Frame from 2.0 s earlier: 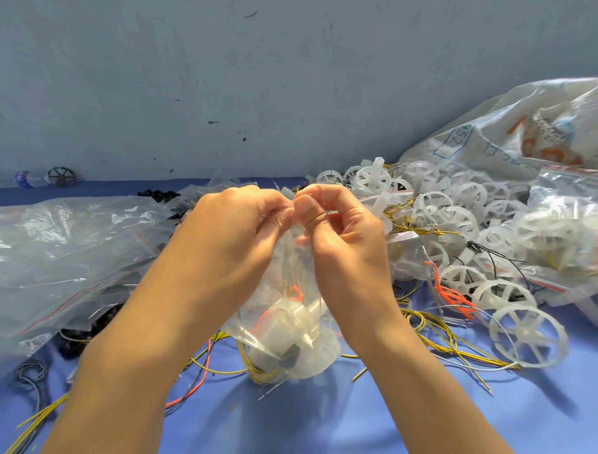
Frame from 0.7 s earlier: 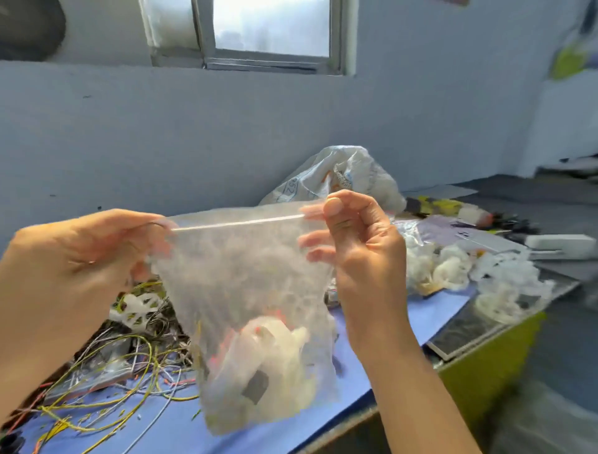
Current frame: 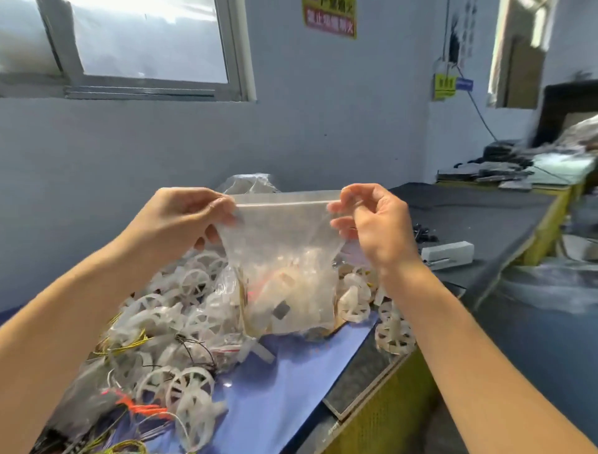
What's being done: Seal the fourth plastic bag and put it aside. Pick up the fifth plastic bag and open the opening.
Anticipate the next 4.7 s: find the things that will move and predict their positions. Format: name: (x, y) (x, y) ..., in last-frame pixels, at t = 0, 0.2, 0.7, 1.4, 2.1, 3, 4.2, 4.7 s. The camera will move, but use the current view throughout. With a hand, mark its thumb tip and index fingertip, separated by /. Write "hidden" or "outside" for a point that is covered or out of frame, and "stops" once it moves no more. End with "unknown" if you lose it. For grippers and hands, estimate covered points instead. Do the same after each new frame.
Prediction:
clear zip bag filled with wheels and wires: (283, 265) (328, 262) (335, 288) hidden hidden hidden hidden hidden
left hand: (228, 201)/(238, 214) (285, 197)/(288, 208) (291, 243)/(296, 248) outside outside unknown
right hand: (352, 198)/(341, 197) (357, 186)/(354, 189) (313, 233)/(308, 228) outside outside outside outside outside

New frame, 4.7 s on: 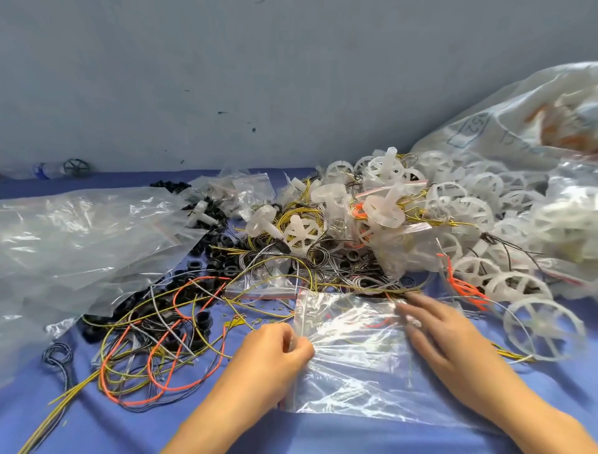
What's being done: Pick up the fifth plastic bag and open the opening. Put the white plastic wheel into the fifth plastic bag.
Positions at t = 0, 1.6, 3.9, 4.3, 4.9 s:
clear zip bag with red strip: (374, 360) (412, 367) (384, 336) (370, 345) (358, 341)
white plastic spoked wheel: (302, 234) (294, 266) hidden (412, 304) (412, 304)
left hand: (304, 339)/(286, 358) (296, 279)/(310, 271) unknown
right hand: (407, 328)/(394, 306) (322, 306)/(314, 306) (337, 280)/(319, 271) (329, 281)/(311, 278) (321, 255)/(305, 254)

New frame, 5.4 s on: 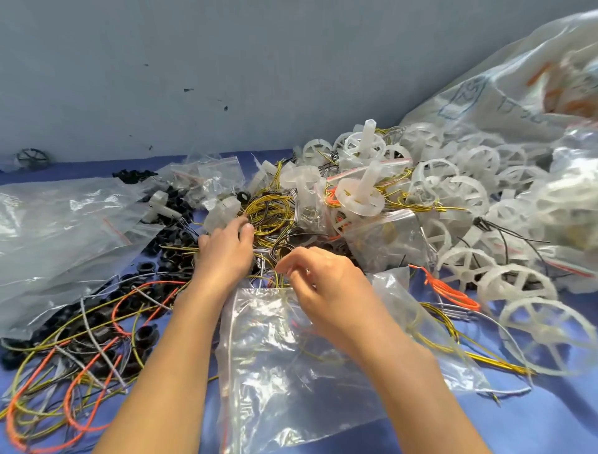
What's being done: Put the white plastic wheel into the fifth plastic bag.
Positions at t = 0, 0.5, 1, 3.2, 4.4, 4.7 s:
clear zip bag with red strip: (336, 360) (343, 369) (345, 369) (313, 360) (317, 337) (316, 335)
white plastic spoked wheel: (222, 215) (167, 221) (163, 307) hidden (348, 335) (345, 330)
left hand: (245, 222)/(244, 216) (142, 229)/(156, 222) (158, 302)/(155, 306) (312, 330)/(306, 328) (310, 331)/(302, 344) (312, 335)/(309, 338)
right hand: (290, 267)/(275, 269) (268, 291)/(224, 292) (245, 341)/(196, 344) (321, 301)/(301, 274) (377, 303)/(374, 265) (370, 303)/(367, 263)

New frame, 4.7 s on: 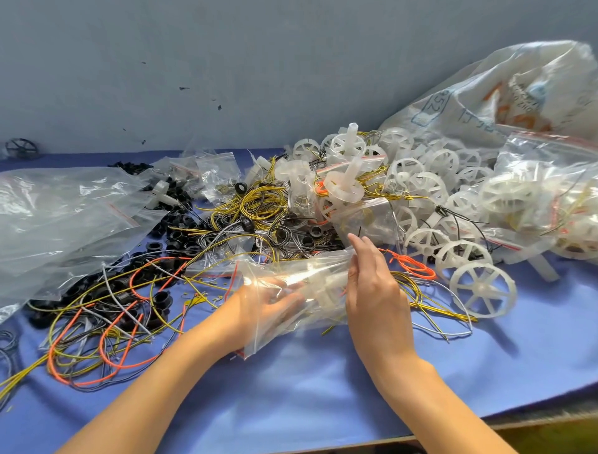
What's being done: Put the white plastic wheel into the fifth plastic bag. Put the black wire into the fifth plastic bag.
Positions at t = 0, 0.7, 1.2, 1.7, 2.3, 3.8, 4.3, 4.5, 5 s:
clear zip bag with red strip: (308, 298) (328, 303) (316, 304) stops
white plastic spoked wheel: (332, 292) (366, 284) stops
coiled black wire: hidden hidden hidden hidden hidden (222, 230) (208, 236) (203, 243) (203, 250)
left hand: (306, 294)/(302, 300) (267, 304)/(282, 297) (170, 248)/(185, 245) (203, 235)/(208, 239) (165, 232)/(179, 232) (195, 237)/(207, 213) (176, 227)/(188, 204) (159, 232)/(175, 208) (169, 221)/(181, 222)
right hand: (352, 267)/(350, 236) (254, 267)/(238, 242) (227, 269)/(217, 269) (231, 250)/(219, 250) (245, 240)/(229, 230) (244, 218)/(245, 212) (216, 243)/(219, 254) (215, 247)/(208, 255) (194, 267)/(184, 267)

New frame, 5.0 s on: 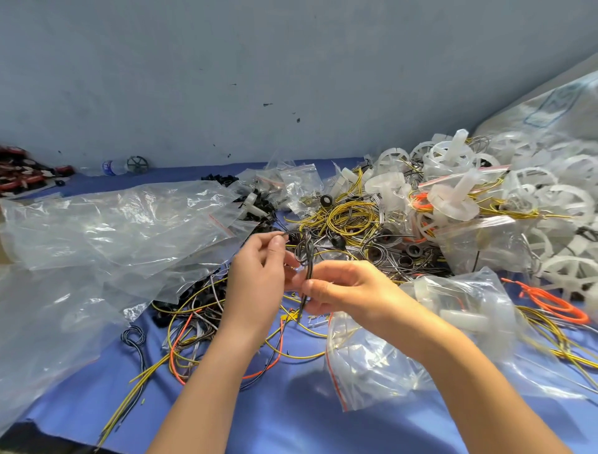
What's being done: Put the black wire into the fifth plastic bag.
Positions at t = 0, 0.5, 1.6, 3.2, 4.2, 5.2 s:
coiled black wire: (306, 267) (339, 228) (312, 314) (505, 378) (505, 378) hidden
coiled white wire: hidden hidden (276, 259) (276, 259) (315, 263) (308, 241)
left hand: (277, 237)/(288, 238) (320, 247)/(334, 240) (274, 302)/(285, 304) (299, 292)/(325, 289) (293, 262)/(313, 252) (312, 239)/(324, 243)
right hand: (303, 285)/(293, 285) (326, 245)/(321, 243) (346, 316)/(336, 336) (344, 290)/(322, 290) (329, 275)/(325, 274) (309, 269)/(298, 267)

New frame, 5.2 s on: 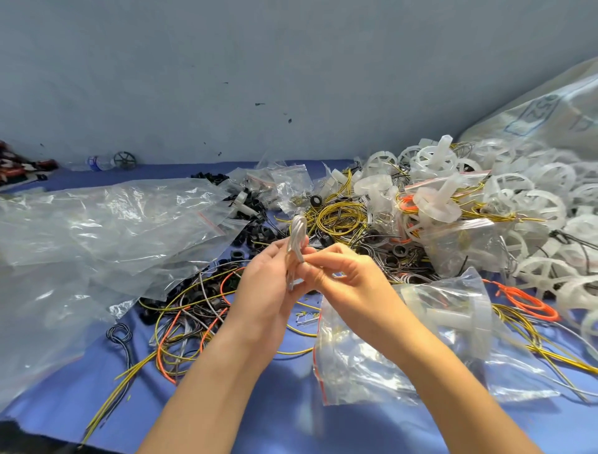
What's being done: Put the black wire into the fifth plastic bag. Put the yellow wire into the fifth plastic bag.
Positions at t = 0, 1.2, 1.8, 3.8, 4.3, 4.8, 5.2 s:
clear zip bag with red strip: (420, 344) (420, 344) (420, 344) (417, 350) (405, 361) stops
coiled white wire: (297, 241) (341, 254) (328, 262) hidden (435, 383) stops
left hand: (301, 239)/(313, 243) (310, 272)/(325, 257) (300, 275)/(315, 266) unknown
right hand: (297, 268)/(286, 265) (332, 258)/(323, 257) (314, 273)/(305, 249) (342, 269)/(314, 271) (421, 226)/(398, 219) (377, 255)/(360, 255) (374, 258)/(358, 259)

